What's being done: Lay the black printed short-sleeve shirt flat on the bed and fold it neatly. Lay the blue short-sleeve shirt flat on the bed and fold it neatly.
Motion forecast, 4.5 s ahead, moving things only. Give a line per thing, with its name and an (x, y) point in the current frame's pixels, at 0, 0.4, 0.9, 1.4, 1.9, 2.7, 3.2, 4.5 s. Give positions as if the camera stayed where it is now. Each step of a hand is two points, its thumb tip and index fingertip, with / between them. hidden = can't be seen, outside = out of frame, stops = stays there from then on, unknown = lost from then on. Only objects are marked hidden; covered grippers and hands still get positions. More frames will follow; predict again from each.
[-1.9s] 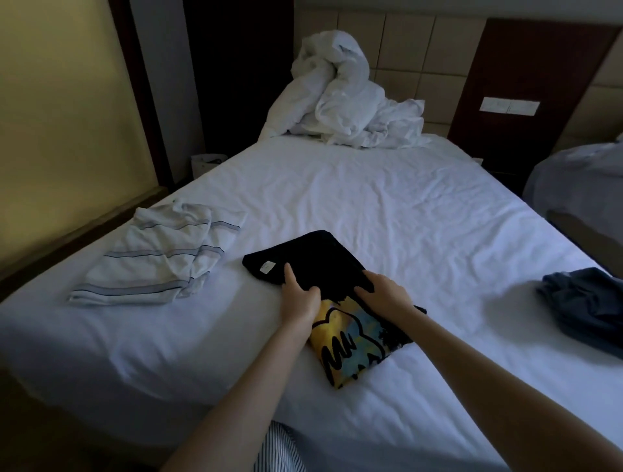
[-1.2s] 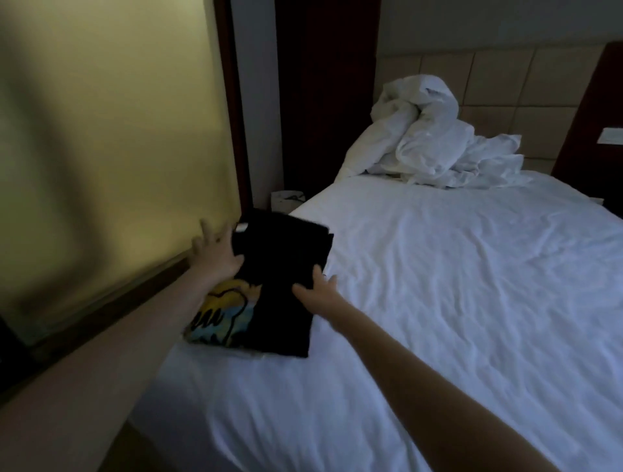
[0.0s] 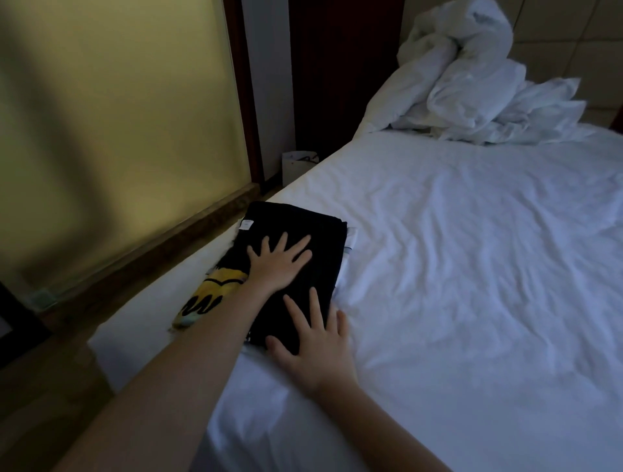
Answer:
black printed short-sleeve shirt: (277, 272) (350, 301) stops
left hand: (309, 252)/(308, 234) (266, 294)/(272, 275) (482, 316)/(475, 308) outside outside outside (591, 333)/(560, 303) outside
right hand: (271, 337)/(285, 289) (294, 336)/(300, 315) (578, 377)/(543, 340) outside outside outside outside outside

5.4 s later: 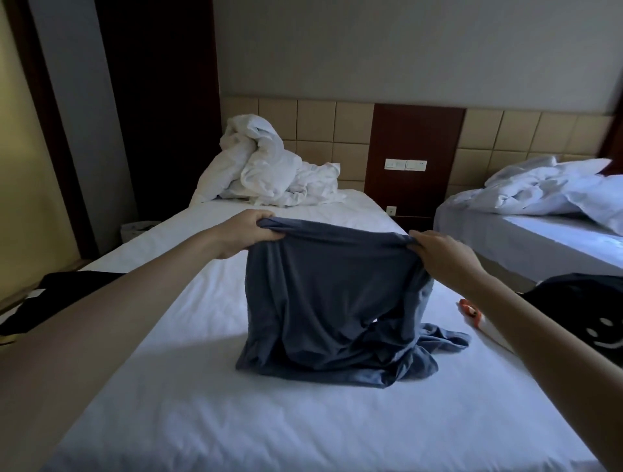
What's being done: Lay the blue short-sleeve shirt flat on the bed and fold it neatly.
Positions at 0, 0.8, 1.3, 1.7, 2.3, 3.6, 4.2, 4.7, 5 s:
blue short-sleeve shirt: (336, 307) (345, 325) (357, 345) (347, 329) (349, 355) (305, 295) (299, 322) (301, 344) (302, 360)
left hand: (286, 236)/(284, 235) (274, 308)/(271, 299) (276, 297)/(280, 305) (289, 295)/(289, 306) (272, 329)/(272, 332) (249, 337)/(243, 329) (229, 374)/(253, 345) (220, 385)/(227, 371) (210, 443)/(228, 406)
right hand: (411, 237)/(408, 230) (433, 269)/(424, 271) (419, 331)/(432, 332) (417, 285)/(408, 287) (393, 321)/(389, 318) (363, 347)/(357, 329) (361, 376)/(357, 355) (382, 395)/(383, 387) (380, 436)/(376, 414)

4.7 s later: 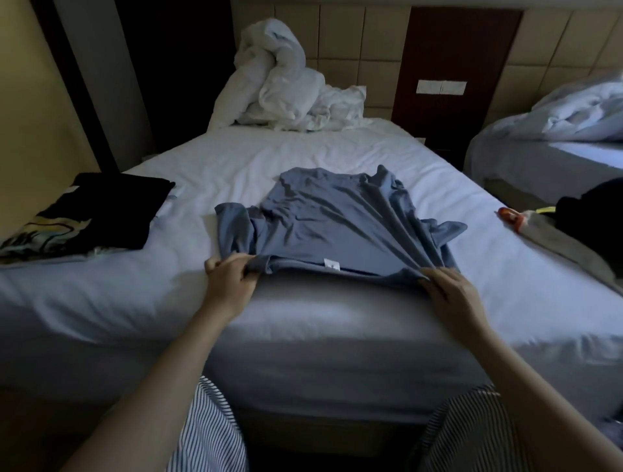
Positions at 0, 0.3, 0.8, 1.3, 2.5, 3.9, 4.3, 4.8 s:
blue short-sleeve shirt: (336, 226) (338, 238) (335, 238) (346, 242) (334, 238) (338, 244) (324, 240) (326, 239)
left hand: (256, 258)/(262, 254) (251, 307)/(265, 282) (259, 299)/(262, 284) (219, 261)/(226, 251) (199, 230)/(182, 224) (193, 200)/(197, 201) (192, 245)/(187, 247) (192, 238)/(187, 242)
right hand: (420, 271)/(419, 270) (417, 302)/(410, 292) (340, 316)/(343, 285) (240, 309)/(244, 271) (212, 269)/(209, 258) (207, 297)/(191, 276) (216, 277)/(200, 260) (217, 283)/(203, 280)

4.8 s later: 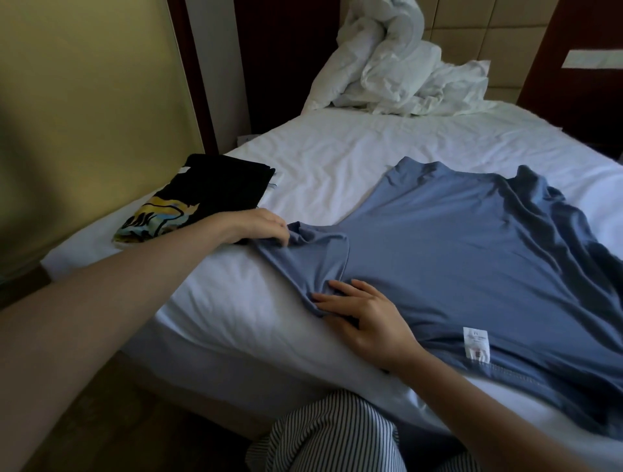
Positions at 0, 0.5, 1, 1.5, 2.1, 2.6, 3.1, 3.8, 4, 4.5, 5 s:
blue short-sleeve shirt: (467, 268) (486, 274) (507, 274) (497, 265) (508, 279) (508, 279) (482, 279) (550, 286) (564, 288) (515, 281) (514, 282)
left hand: (296, 240)/(290, 243) (321, 190)/(308, 189) (391, 289)/(386, 268) (402, 315)/(413, 280) (423, 303)/(424, 258) (540, 311)/(504, 275) outside outside outside outside outside
right hand: (327, 308)/(307, 297) (336, 316)/(321, 278) (462, 260)/(463, 236) (434, 234)/(436, 248) (465, 253)/(467, 230) outside/(611, 308) outside outside outside outside outside

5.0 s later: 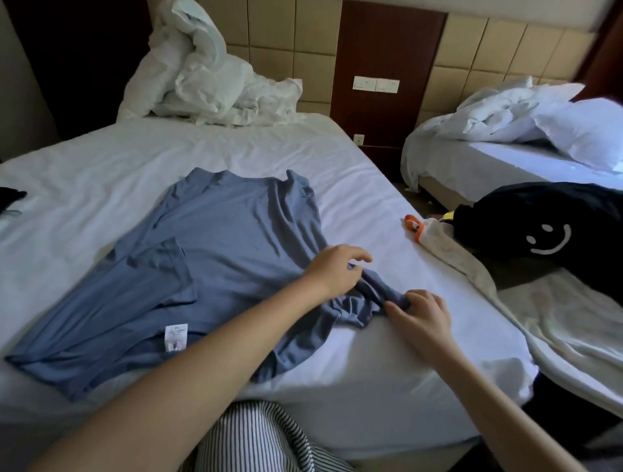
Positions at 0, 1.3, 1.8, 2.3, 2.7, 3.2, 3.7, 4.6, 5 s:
blue short-sleeve shirt: (219, 272) (218, 264) (216, 264) (215, 264) (213, 266) (205, 268) (205, 268) (192, 293) (172, 282)
left hand: (358, 265)/(371, 257) (273, 270)/(248, 271) (261, 250)/(267, 251) (251, 260)/(231, 268) (228, 282)/(253, 244) (254, 290)/(262, 268) (92, 352)/(81, 351) (37, 391)/(91, 343) (48, 339)/(67, 331)
right hand: (388, 300)/(404, 318) (293, 333)/(288, 311) (308, 337)/(309, 305) (293, 339)/(284, 307) (315, 339)/(287, 328) (269, 331)/(277, 311) (268, 381)/(278, 344) (283, 399)/(285, 337) (274, 366)/(289, 363)

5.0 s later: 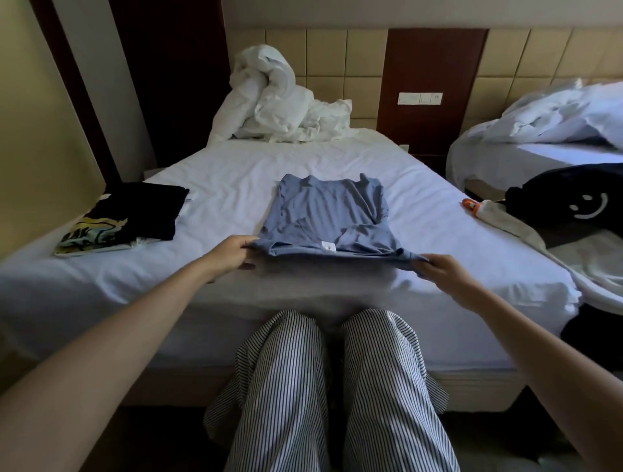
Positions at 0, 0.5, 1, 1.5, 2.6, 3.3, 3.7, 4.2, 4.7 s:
blue short-sleeve shirt: (329, 222) (335, 234) (325, 216) (328, 233) (329, 205) (327, 219) (331, 216) (332, 221) (337, 225)
left hand: (262, 253)/(273, 248) (258, 222)/(265, 226) (276, 174)/(263, 177) (279, 191)/(275, 197) (272, 221)/(270, 227) (257, 239)/(239, 246) (295, 231)/(289, 214) (335, 214)/(334, 201) (337, 209)/(324, 212)
right hand: (398, 261)/(402, 268) (434, 215)/(430, 225) (382, 170)/(390, 177) (370, 186)/(372, 193) (398, 222)/(395, 225) (406, 248)/(413, 248) (332, 250)/(355, 252) (328, 241)/(328, 248) (326, 242)/(326, 250)

